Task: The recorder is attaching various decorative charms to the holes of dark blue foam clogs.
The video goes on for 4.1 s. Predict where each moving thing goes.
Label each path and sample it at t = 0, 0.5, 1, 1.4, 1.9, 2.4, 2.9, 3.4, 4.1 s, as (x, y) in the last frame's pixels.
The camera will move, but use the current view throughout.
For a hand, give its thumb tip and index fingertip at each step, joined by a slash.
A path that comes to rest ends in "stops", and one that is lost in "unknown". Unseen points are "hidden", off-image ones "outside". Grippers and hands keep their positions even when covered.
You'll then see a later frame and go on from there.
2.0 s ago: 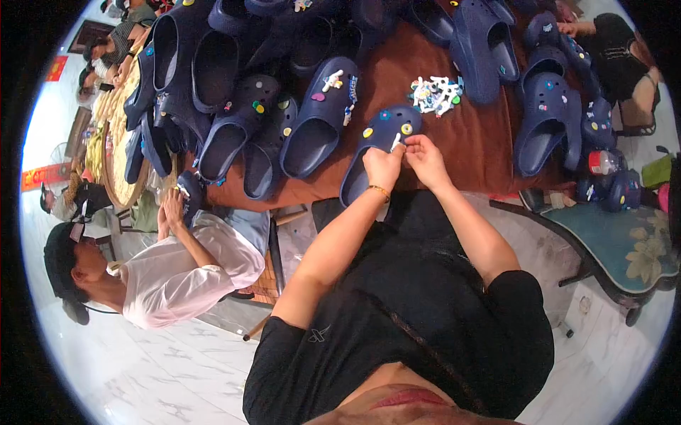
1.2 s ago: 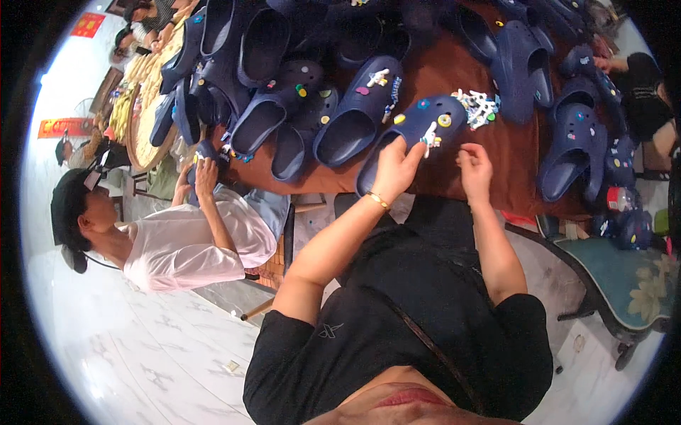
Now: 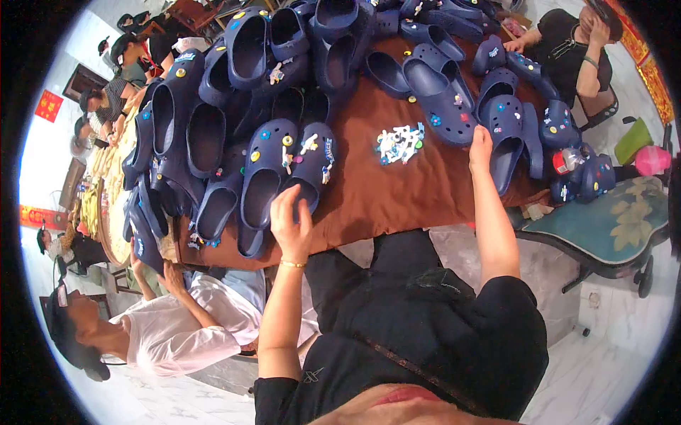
dark blue foam clog: (439, 100) (393, 194) (387, 194) (361, 205) (366, 199) (366, 203) (364, 199) (365, 202) (373, 205)
round yellow charm: (412, 99) (412, 99) (416, 98) (425, 100) (409, 151) (384, 186) (381, 186) hidden hidden
left hand: (301, 203)/(298, 189) (397, 220)/(380, 202) (378, 233)/(376, 223) (366, 241)/(359, 232) (365, 222)/(360, 211) (374, 227)/(371, 221) (376, 222)/(375, 221) (377, 216)/(376, 212) (382, 217)/(380, 212)
right hand: (480, 127)/(473, 126) (412, 158)/(410, 161) (417, 100)/(423, 94) (425, 103)/(422, 103) (415, 150)/(411, 146) (389, 186)/(389, 182) (392, 186)/(387, 182) (400, 166)/(405, 164) (398, 178)/(401, 170)

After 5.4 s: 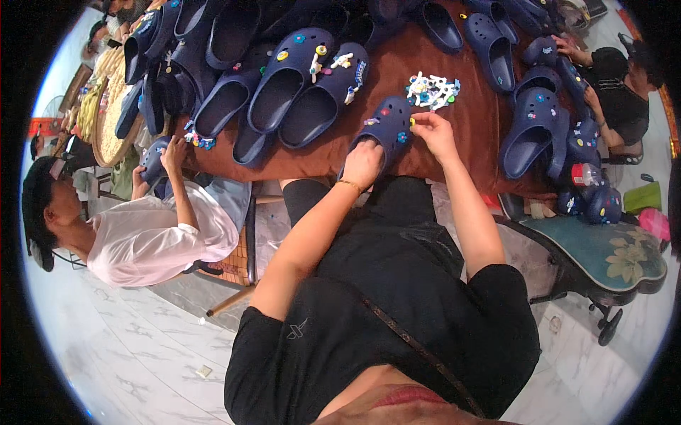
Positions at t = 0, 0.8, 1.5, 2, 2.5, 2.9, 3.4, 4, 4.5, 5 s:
white bunny charm: hidden hidden hidden hidden (427, 90) (401, 110) (398, 109) (400, 111) stops
left hand: (379, 157)/(378, 154) (383, 163)/(381, 162) (379, 158)/(380, 155) (392, 160)/(390, 160) (384, 157)/(382, 159) (384, 161)/(382, 164) (382, 156)/(379, 161) (394, 168)/(385, 154) stops
right hand: (414, 128)/(412, 119) (408, 129)/(415, 123) (454, 100)/(457, 98) (453, 95)/(459, 87) (431, 90)/(433, 86) (406, 117)/(408, 112) (404, 125)/(402, 118) (409, 116)/(403, 100) (403, 114)/(405, 111) (401, 114)/(411, 107)

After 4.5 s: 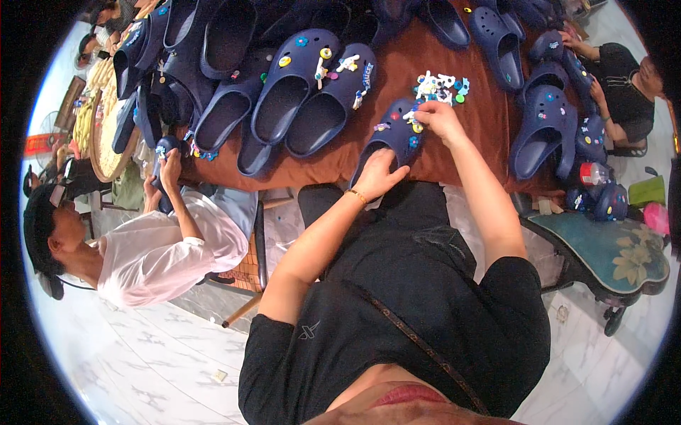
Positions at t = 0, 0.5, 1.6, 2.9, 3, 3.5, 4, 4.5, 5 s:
dark blue foam clog: (390, 142) (392, 143) (282, 49) (272, 64) stops
dark blue foam clog: (497, 47) (497, 47) (497, 47) (389, 118) (383, 132) (379, 135) (381, 135) (386, 142) (388, 142)
round yellow charm: (417, 127) (417, 127) (304, 19) (292, 21) stops
white bunny charm: (411, 115) (408, 116) (297, 11) (287, 15) stops
white bunny charm: hidden hidden hidden hidden hidden (455, 99) (415, 119) (404, 103) (402, 103)
left hand: (407, 170)/(394, 160) (408, 173)/(396, 166) (277, 80)/(254, 57) (384, 162)/(364, 123) (367, 170)/(356, 133) (372, 173)/(378, 159) (393, 162)/(390, 158) (399, 160)/(395, 161) (401, 160)/(397, 159)
right hand: (413, 116)/(415, 113) (410, 116)/(420, 107) (460, 118)/(457, 115) (384, 193)/(395, 182) (404, 163)/(412, 157) (454, 101)/(461, 99) (415, 119)/(416, 117) (405, 103)/(414, 93) (407, 103)/(412, 93)

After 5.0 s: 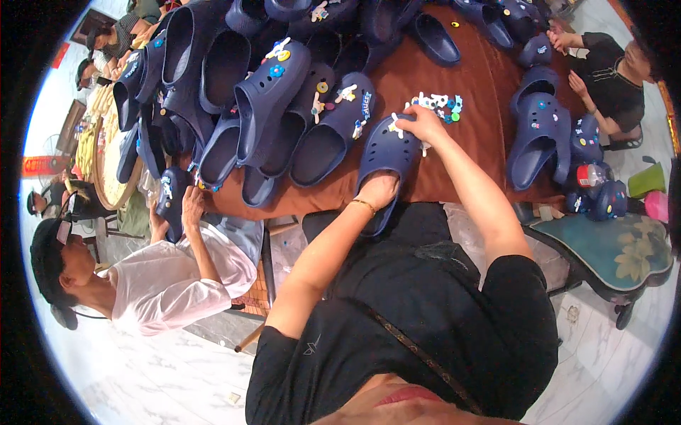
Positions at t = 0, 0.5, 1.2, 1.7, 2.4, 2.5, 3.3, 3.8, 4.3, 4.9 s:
dark blue foam clog: (386, 164) (385, 161) (383, 161) (383, 168) (391, 166) (394, 167) (393, 163) (396, 160) (399, 156) (406, 160)
white bunny charm: (397, 125) (394, 124) (391, 123) (394, 130) (402, 128) (404, 129) (401, 125) (403, 127) (403, 122) (415, 129)
round green charm: (455, 117) (455, 117) (455, 117) (458, 120) (410, 143) (410, 144) (407, 142) (408, 144) (410, 139) (420, 148)
left hand: (399, 182)/(396, 181) (395, 179)/(393, 177) (393, 179)/(388, 178) (395, 185)/(389, 185) (400, 184)/(397, 183) (402, 184)/(399, 181) (404, 181)/(402, 181) (406, 180)/(402, 182) (407, 178)/(405, 176) (407, 189)/(406, 192)
right hand: (401, 125)/(406, 114) (438, 131)/(439, 122) (448, 136)/(452, 134) (456, 121)/(460, 118) (410, 144)/(416, 143) (412, 144)/(419, 142) (417, 135)/(420, 136) (415, 144)/(425, 143) (422, 132)/(432, 132) (453, 110)/(452, 101)

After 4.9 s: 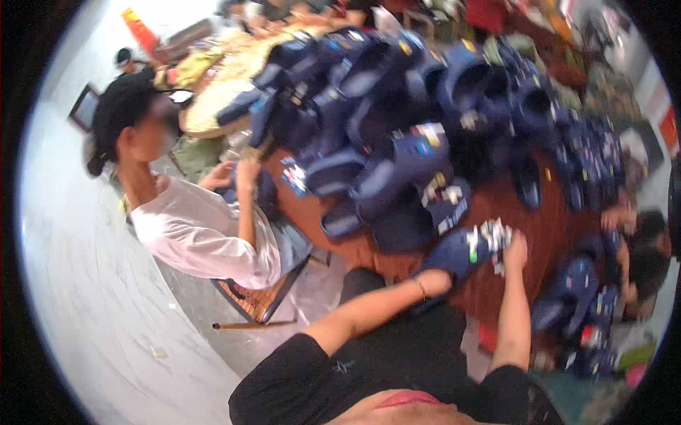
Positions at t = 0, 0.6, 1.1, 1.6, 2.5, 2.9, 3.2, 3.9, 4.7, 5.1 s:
round green charm: (473, 256) (464, 248) stops
blue flower charm: hidden hidden (509, 231) (486, 234) (442, 238) (440, 237) (445, 238) (443, 237) (438, 239) (438, 237)
blue and white lettering charm: hidden hidden hidden (514, 234) (516, 231) (516, 233) (521, 231) (463, 259) stops
left hand: (444, 285)/(441, 287) (443, 278)/(435, 277) (443, 276)/(434, 275) (444, 277)/(439, 277) (444, 275)/(436, 276) (441, 275)/(433, 276) (443, 276)/(436, 275) (443, 277)/(440, 276) stops
right hand: (509, 235)/(511, 228) (512, 240)/(512, 234) (506, 234)/(510, 230) (444, 241)/(444, 240) (512, 235)/(521, 231) (515, 236)/(523, 235) (515, 234)/(524, 234) (464, 267)/(464, 260) (465, 266)/(466, 261) (465, 262)/(473, 260)

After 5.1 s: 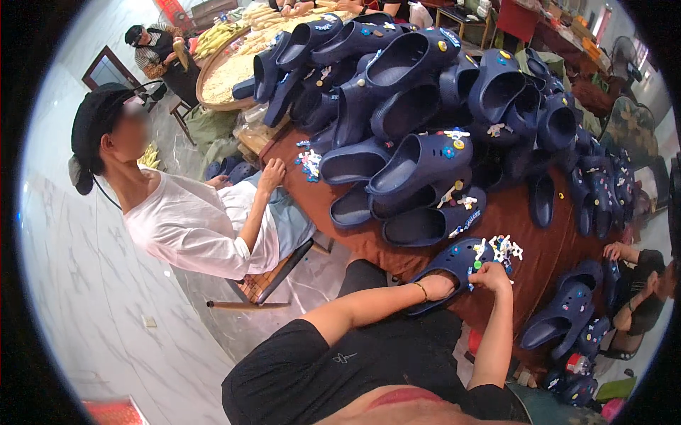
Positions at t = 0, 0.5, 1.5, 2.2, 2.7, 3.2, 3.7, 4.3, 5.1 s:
dark blue foam clog: (451, 271) (453, 268) (485, 172) (429, 112) stops
white bunny charm: (480, 250) (481, 248) (521, 118) (478, 107) stops
round green charm: (478, 265) (478, 264) (525, 146) (465, 122) stops
blue flower charm: (454, 251) (457, 249) (492, 138) (447, 86) stops
blue and white lettering charm: (470, 278) (472, 280) hidden (444, 129) stops
left hand: (455, 290)/(449, 290) (454, 291)/(449, 290) (404, 286)/(411, 275) (400, 291)/(408, 279) (385, 258)/(391, 248) (387, 294)/(393, 289) (373, 314)/(376, 310) (358, 336)/(365, 332) (415, 319)/(422, 313)
right hand: (472, 280)/(480, 279) (449, 298)/(450, 306) (489, 211)/(489, 210) (458, 166)/(465, 150) (504, 292)/(506, 288) (496, 304)/(501, 299) (496, 304)/(505, 297) (498, 324)/(507, 314) (502, 311)/(511, 303)

